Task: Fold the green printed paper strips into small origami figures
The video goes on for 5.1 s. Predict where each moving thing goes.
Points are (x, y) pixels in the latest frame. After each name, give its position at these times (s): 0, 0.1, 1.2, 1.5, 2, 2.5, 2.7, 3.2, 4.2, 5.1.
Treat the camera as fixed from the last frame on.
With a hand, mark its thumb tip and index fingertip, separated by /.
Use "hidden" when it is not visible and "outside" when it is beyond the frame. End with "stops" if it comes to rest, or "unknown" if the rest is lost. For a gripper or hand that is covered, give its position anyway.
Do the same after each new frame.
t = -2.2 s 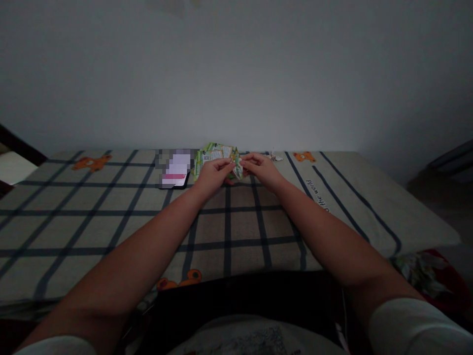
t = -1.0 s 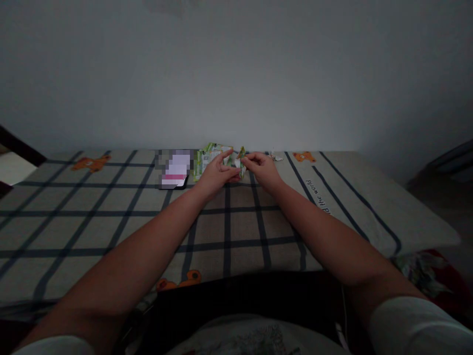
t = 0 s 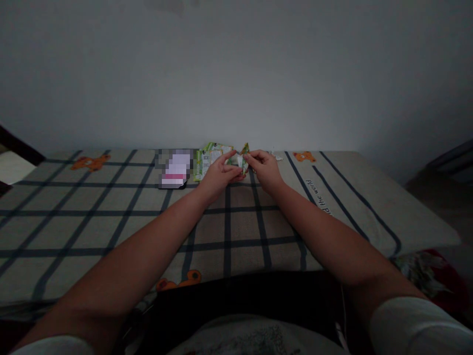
green and white folded paper: (242, 161) (242, 161) (237, 163) (237, 165) (234, 164) (235, 164) (235, 163) (235, 164) (235, 167) (232, 169)
left hand: (243, 170)/(236, 152) (244, 170)/(237, 153) (238, 159)/(235, 163) (238, 161)/(235, 165) (236, 158)/(233, 161) (239, 165)/(236, 163) (238, 165)/(235, 164) (238, 165)/(233, 169) (238, 163)/(231, 169) (235, 158)/(228, 166)
right hand: (243, 155)/(245, 160) (243, 154)/(246, 159) (239, 160)/(236, 156) (238, 163)/(238, 168) (238, 161)/(237, 165) (238, 164)/(238, 164) (238, 163)/(238, 161) (236, 165)/(239, 168) (235, 167)/(237, 168) (233, 169)/(234, 174)

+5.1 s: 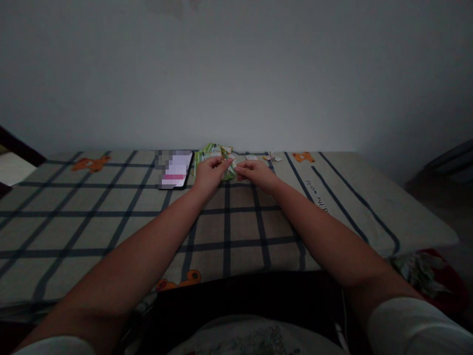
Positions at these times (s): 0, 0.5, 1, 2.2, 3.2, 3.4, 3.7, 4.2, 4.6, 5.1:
green and white folded paper: (231, 170) (231, 170) (237, 168) (233, 171) (237, 164) (237, 165) (239, 164) (239, 161) (240, 160) (237, 163)
left hand: (234, 159)/(228, 167) (234, 158)/(225, 168) (241, 168)/(235, 174) (235, 159)/(230, 163) (239, 163)/(233, 168) (240, 163)/(234, 168) (242, 166)/(236, 166) (242, 165)/(237, 170) (244, 168)/(237, 170) (238, 160)/(236, 164)
right hand: (233, 170)/(234, 174) (234, 168)/(236, 175) (237, 165)/(240, 170) (234, 170)/(238, 172) (239, 163)/(239, 166) (236, 167)/(239, 170) (237, 163)/(241, 168) (240, 162)/(242, 164) (241, 158)/(243, 163) (239, 163)/(248, 158)

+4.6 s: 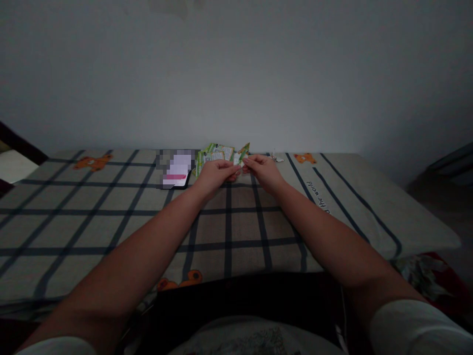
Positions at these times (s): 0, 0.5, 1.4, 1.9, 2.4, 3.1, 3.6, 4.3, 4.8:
left hand: (245, 168)/(239, 171) (240, 160)/(238, 164) (239, 164)/(235, 168) (241, 166)/(237, 170) stops
right hand: (243, 158)/(244, 163) (241, 163)/(249, 158) (239, 171)/(234, 167) (241, 170)/(237, 172) (240, 168)/(240, 169) (239, 165)/(242, 164) (239, 164)/(240, 165) (239, 164)/(241, 169) (239, 163)/(242, 170)

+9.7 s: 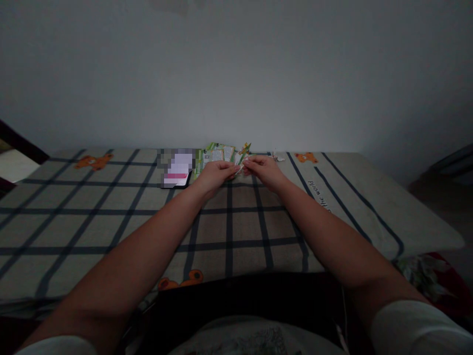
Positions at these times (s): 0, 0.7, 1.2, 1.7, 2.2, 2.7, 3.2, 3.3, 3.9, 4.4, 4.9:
green and white folded paper: (241, 161) (242, 160) (242, 161) (238, 167) (237, 170) (236, 171) (235, 169) (235, 169) (234, 168) (237, 165) (237, 164)
left hand: (243, 167)/(239, 173) (243, 170)/(240, 174) (244, 173)/(241, 174) (242, 165)/(239, 168) (240, 164)/(234, 173) (240, 163)/(228, 174) (238, 159)/(230, 171) (238, 160)/(229, 171) (239, 160)/(233, 169) (240, 162)/(236, 165) (238, 162)/(237, 166)
right hand: (242, 162)/(243, 166) (241, 163)/(243, 170) (241, 163)/(244, 169) (236, 170)/(242, 176) (235, 170)/(239, 175) (235, 171)/(239, 178) (236, 174)/(236, 173) (236, 174)/(235, 172) (236, 168)/(243, 164) (238, 167)/(239, 166) (237, 168)/(238, 165)

